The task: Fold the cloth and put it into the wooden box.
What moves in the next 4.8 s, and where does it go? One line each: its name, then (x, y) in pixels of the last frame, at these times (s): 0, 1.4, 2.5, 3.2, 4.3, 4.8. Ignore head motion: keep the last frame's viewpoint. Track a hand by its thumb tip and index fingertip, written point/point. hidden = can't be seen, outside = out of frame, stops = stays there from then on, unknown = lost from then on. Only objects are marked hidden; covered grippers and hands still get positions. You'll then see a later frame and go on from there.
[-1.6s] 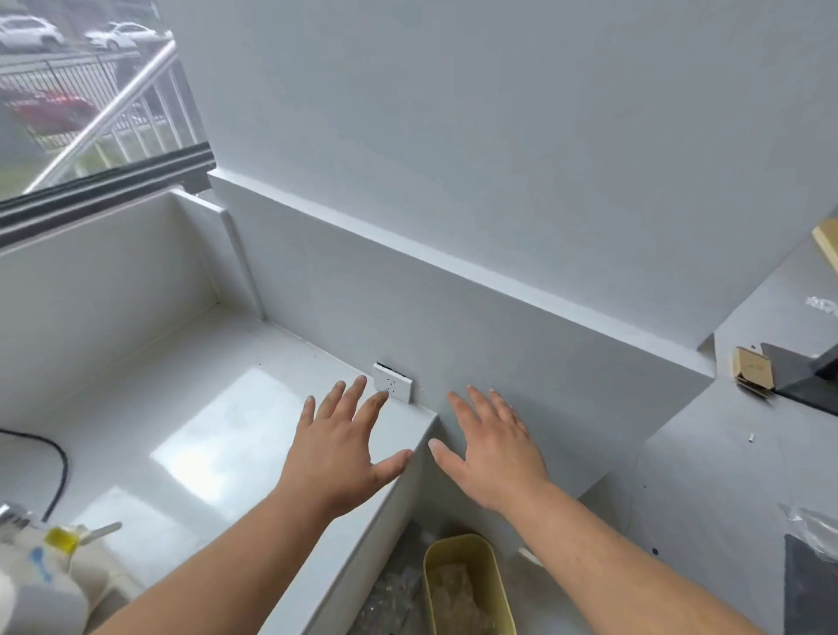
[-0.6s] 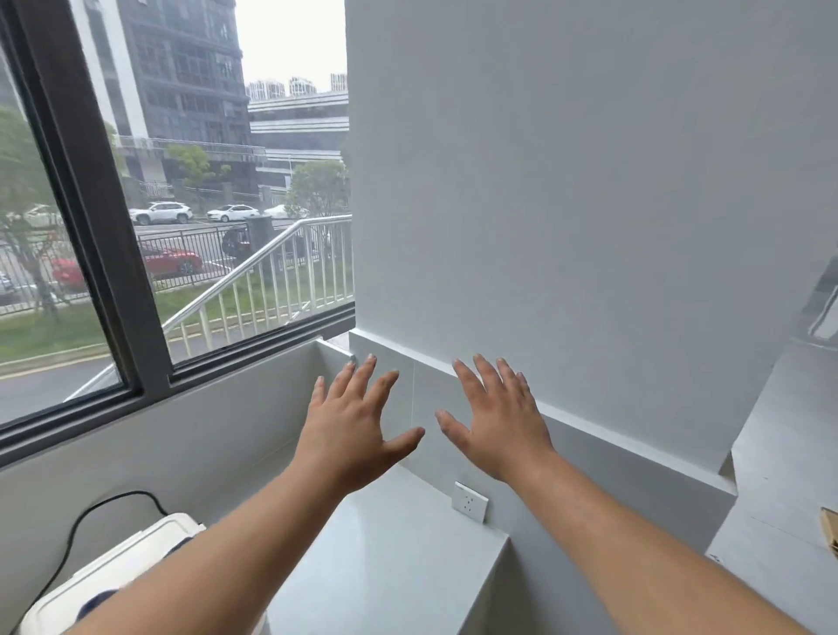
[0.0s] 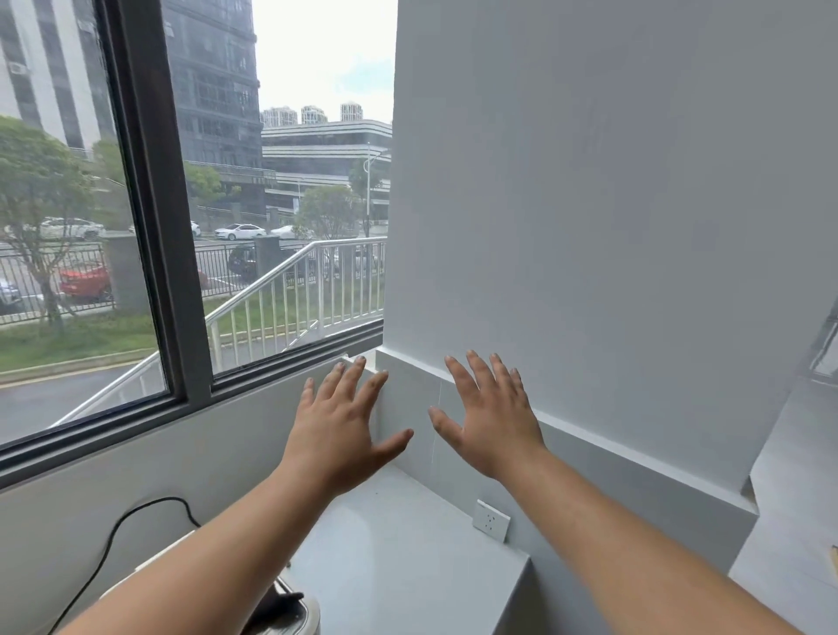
dark navy cloth: (268, 608) (268, 608) (268, 608) (210, 612) (189, 594) (161, 558)
left hand: (410, 427)/(382, 364) (430, 416)/(385, 371) (279, 489)/(200, 444) (165, 633)/(115, 632) (122, 533)/(124, 525) (86, 511)/(51, 548)
right hand: (436, 407)/(452, 356) (442, 414)/(437, 371) (307, 457)/(294, 400) (233, 559)/(242, 554) (207, 516)/(215, 497) (246, 454)/(259, 468)

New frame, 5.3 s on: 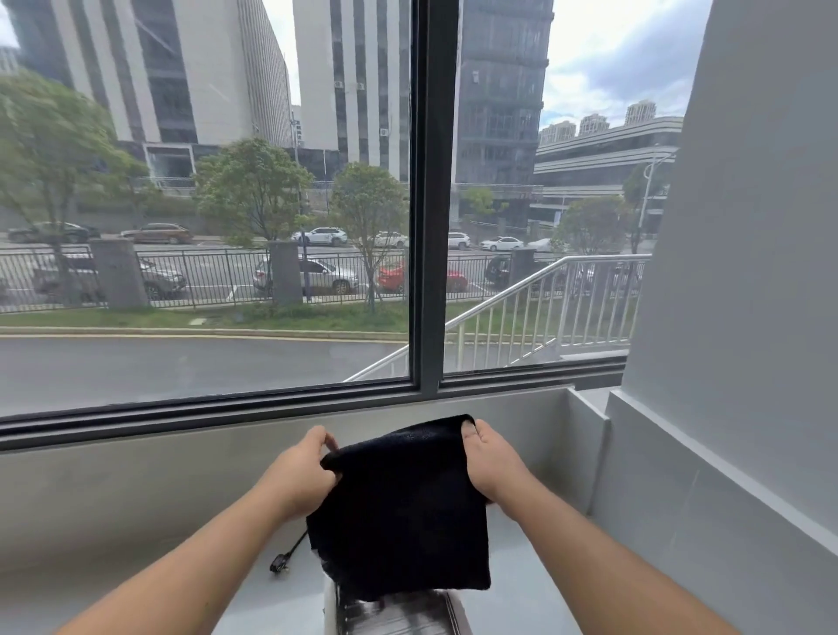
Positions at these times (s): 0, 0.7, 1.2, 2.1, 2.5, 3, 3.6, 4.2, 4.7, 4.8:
dark navy cloth: (403, 511) (389, 507) (388, 520) (330, 487) (281, 489) (197, 501) (108, 532) (84, 532) (111, 521) (105, 516)
left hand: (329, 473)/(331, 456) (293, 445)/(303, 459) (296, 505)/(293, 464) (247, 475)/(243, 481) (193, 491)/(183, 487) (127, 484)/(114, 490) (133, 470)/(107, 492) (154, 472)/(137, 487) (122, 498)/(132, 479) (111, 516)/(127, 468)
right hand: (468, 422)/(466, 428) (434, 456)/(430, 423) (432, 474)/(413, 446) (398, 434)/(393, 434) (364, 421)/(364, 425) (309, 433)/(308, 436) (212, 457)/(209, 460) (148, 480)/(156, 475) (180, 488)/(172, 467) (177, 484)/(167, 463)

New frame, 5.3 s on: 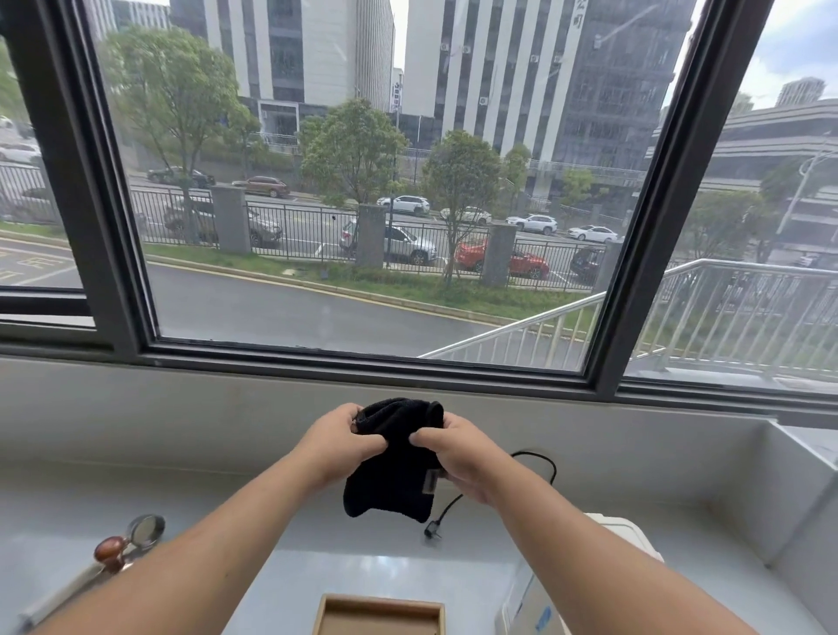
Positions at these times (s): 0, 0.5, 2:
dark navy cloth: (394, 461) (394, 506) outside
left hand: (380, 444)/(378, 428) (387, 487)/(382, 467) outside/(353, 624)
right hand: (415, 444)/(400, 433) (417, 477)/(410, 471) outside/(415, 630)

